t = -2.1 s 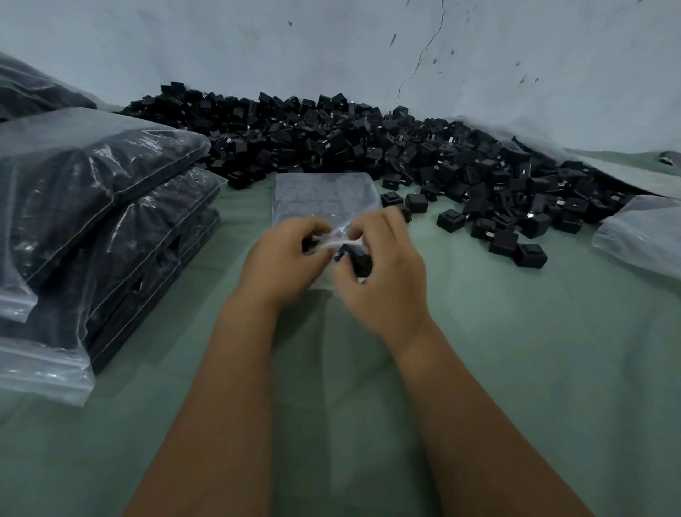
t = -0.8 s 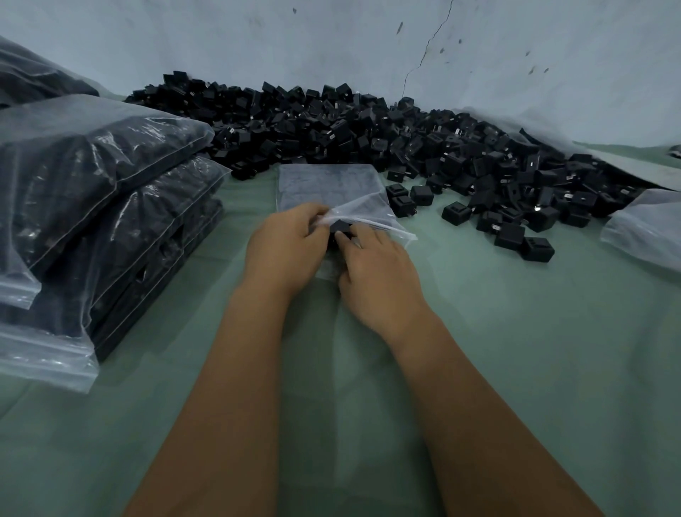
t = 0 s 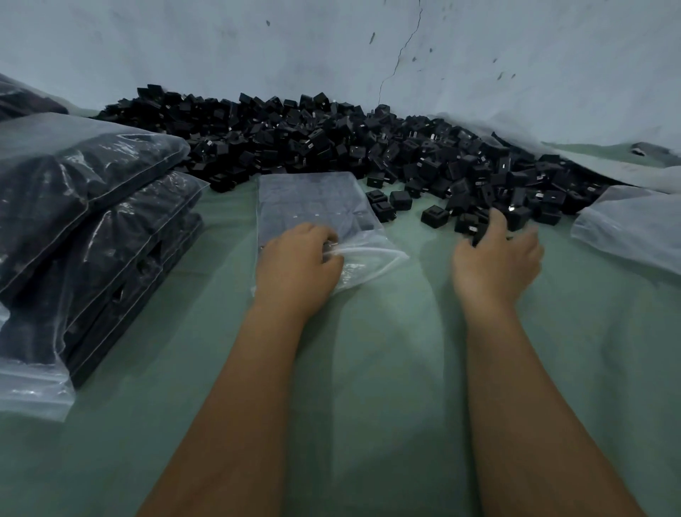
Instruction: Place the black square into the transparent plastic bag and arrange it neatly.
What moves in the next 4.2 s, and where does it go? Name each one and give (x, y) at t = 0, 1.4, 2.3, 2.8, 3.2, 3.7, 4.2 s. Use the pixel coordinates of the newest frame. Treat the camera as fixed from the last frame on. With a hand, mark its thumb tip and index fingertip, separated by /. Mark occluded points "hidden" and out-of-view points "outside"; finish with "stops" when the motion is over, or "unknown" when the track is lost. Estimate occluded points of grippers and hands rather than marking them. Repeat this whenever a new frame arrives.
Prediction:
black cube charger: hidden (420, 244) (355, 254) (349, 243) (346, 244) (348, 238) (348, 243)
black cube charger: (481, 235) (405, 222) stops
left hand: (331, 251)/(334, 235) (335, 243)/(335, 227) (327, 223)/(326, 249) (325, 220)/(318, 253) (327, 221)/(320, 253) (327, 221)/(330, 228) (332, 229)/(312, 204)
right hand: (473, 241)/(495, 213) (404, 239)/(413, 233) (339, 256)/(369, 248) (344, 247)/(367, 246) (354, 253)/(363, 242) (347, 263)/(341, 247) (355, 260)/(358, 240)

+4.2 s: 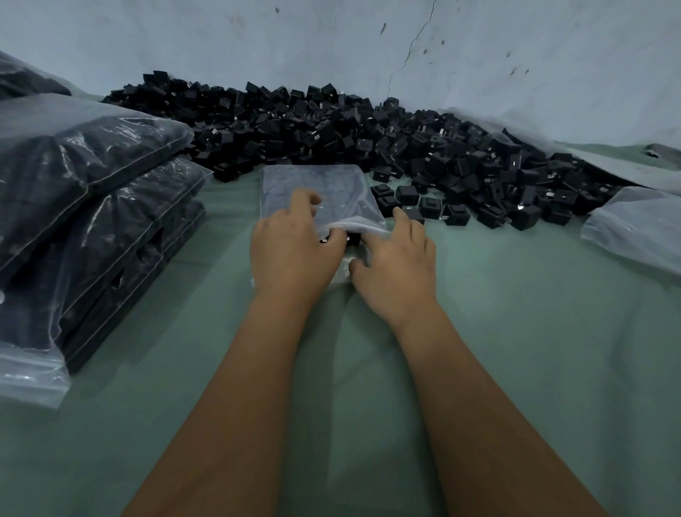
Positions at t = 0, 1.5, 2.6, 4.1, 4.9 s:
black cube charger: (413, 216) (405, 220) (416, 221) (382, 248) (374, 248)
left hand: (336, 221)/(317, 195) (344, 248)/(348, 226) (345, 251)/(350, 227) (335, 256)/(356, 234) (348, 233)/(357, 234)
right hand: (359, 254)/(363, 234) (417, 215)/(417, 203) (402, 221)/(393, 219) (362, 243)/(397, 235) (382, 253)/(392, 241)

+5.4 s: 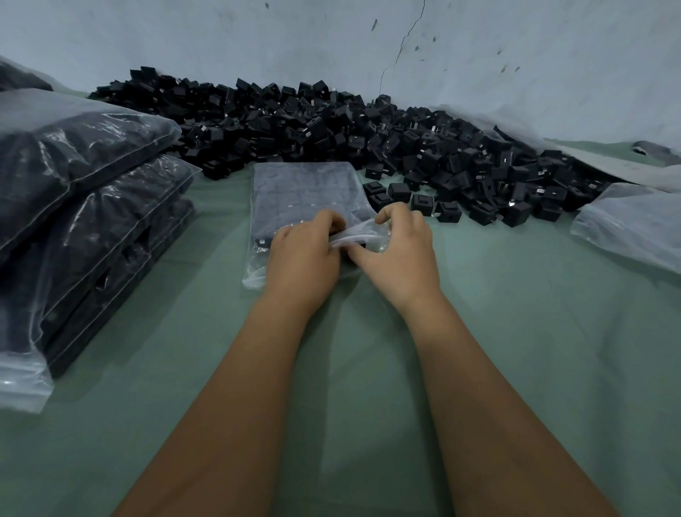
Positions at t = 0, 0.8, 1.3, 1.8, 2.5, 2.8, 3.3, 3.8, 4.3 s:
black cube charger: (354, 248) (361, 244) (365, 236) stops
black cube charger: (382, 201) (382, 201) (382, 201) (382, 201) (382, 201) (382, 201) (390, 205) (413, 213) (328, 261)
left hand: (333, 240)/(343, 224) (336, 227)/(349, 227) (335, 246)/(351, 232) (336, 248)/(354, 238) (343, 249)/(352, 241) (343, 255)/(355, 245) (341, 255)/(356, 246) (346, 252)/(358, 240) (291, 242)/(296, 235)
right hand: (343, 244)/(374, 226) (372, 234)/(378, 225) (369, 237)/(387, 231) (374, 240)/(381, 233) (360, 254)/(350, 242) (399, 208)/(387, 202) (375, 206)/(381, 200) (404, 207)/(427, 184) (319, 270)/(328, 258)

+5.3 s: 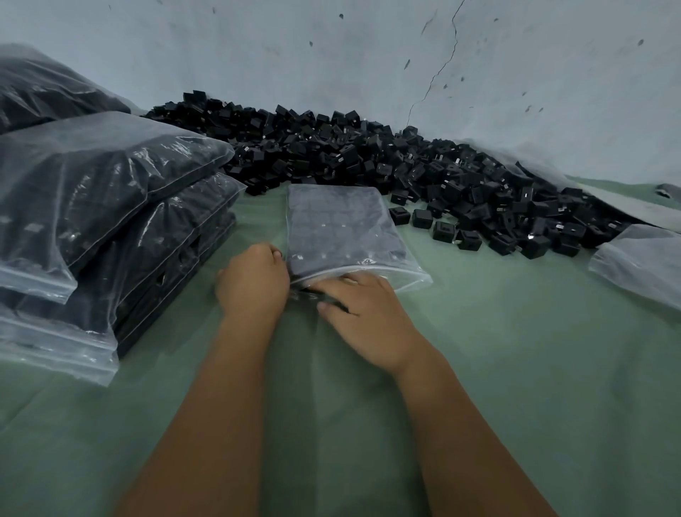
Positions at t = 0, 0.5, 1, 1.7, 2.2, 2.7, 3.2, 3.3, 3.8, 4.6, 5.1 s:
black cube charger: (309, 292) (311, 288) (307, 279) (302, 266) (302, 266) hidden hidden hidden hidden hidden hidden
black cube charger: hidden hidden hidden hidden (440, 241) (448, 269) (460, 260) (444, 253) (340, 261) (327, 271) (326, 266)
bunch of black cube chargers: hidden hidden hidden (457, 224) (487, 239) (490, 251) stops
left hand: (271, 251)/(275, 258) (294, 247)/(291, 223) (293, 254)/(305, 214) (275, 256)/(289, 237) (281, 248)/(298, 237) (306, 253)/(316, 253) (350, 263)/(338, 227) (362, 297)/(347, 223) (322, 241)/(333, 231) (316, 239)/(340, 237) (311, 242)/(338, 238)
right hand: (323, 303)/(302, 281) (307, 303)/(299, 289) (437, 229)/(436, 209) (421, 216)/(429, 198) (427, 246)/(432, 220) (453, 282)/(458, 246) (452, 271)/(464, 242) (433, 264)/(446, 230) (359, 297)/(333, 273) (332, 303)/(330, 282) (325, 298)/(324, 275)

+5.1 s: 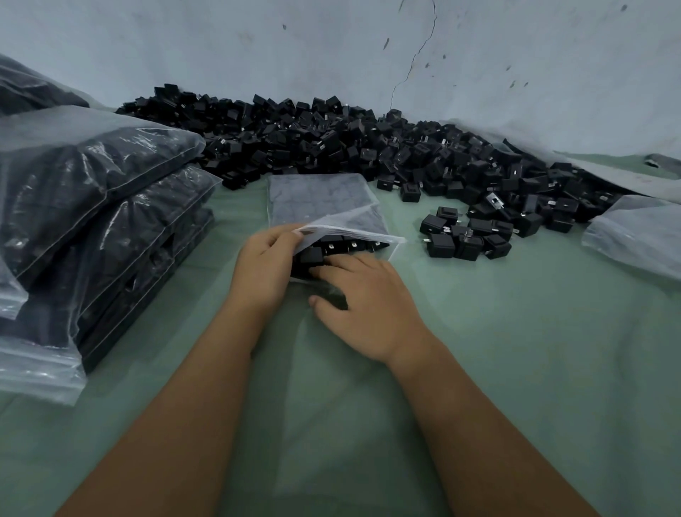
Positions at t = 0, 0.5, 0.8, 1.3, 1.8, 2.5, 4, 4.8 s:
black cube charger: (441, 245) (438, 241) (437, 239) (387, 237) (339, 259) (334, 259) (331, 250) hidden
left hand: (292, 233)/(321, 228) (312, 256)/(330, 239) (336, 249)/(340, 228) (316, 223)/(325, 222) (318, 226)/(323, 245) (314, 249)/(329, 240) (310, 241)/(326, 242) (322, 247)/(333, 227)
right hand: (310, 292)/(309, 268) (425, 232)/(413, 228) (427, 259)/(421, 223) (365, 242)/(390, 215) (346, 281)/(339, 262) (351, 274)/(337, 251) (336, 286)/(331, 241) (343, 280)/(338, 282)

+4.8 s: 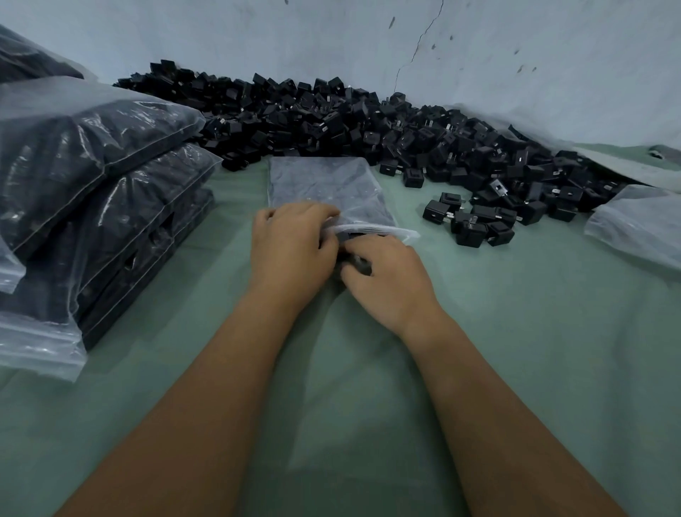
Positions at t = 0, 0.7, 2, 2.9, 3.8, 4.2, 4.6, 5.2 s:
black cube charger: (470, 235) (454, 237) (364, 249) hidden hidden hidden hidden hidden
black cube charger: (462, 222) (462, 222) (462, 222) hidden (464, 218) (405, 248) (388, 252) (391, 259)
left hand: (325, 230)/(336, 210) (345, 237)/(353, 226) (339, 215)/(339, 238) (363, 241)/(375, 219) (378, 223)/(375, 228) (370, 215)/(375, 220) (367, 233)/(381, 222) (358, 255)/(382, 227)
right hand: (345, 263)/(340, 265) (455, 241)/(463, 220) (381, 257)/(371, 252) (449, 225)/(432, 214) (451, 211)/(462, 203) (383, 242)/(401, 248) (374, 246)/(402, 241) (377, 258)/(406, 263)

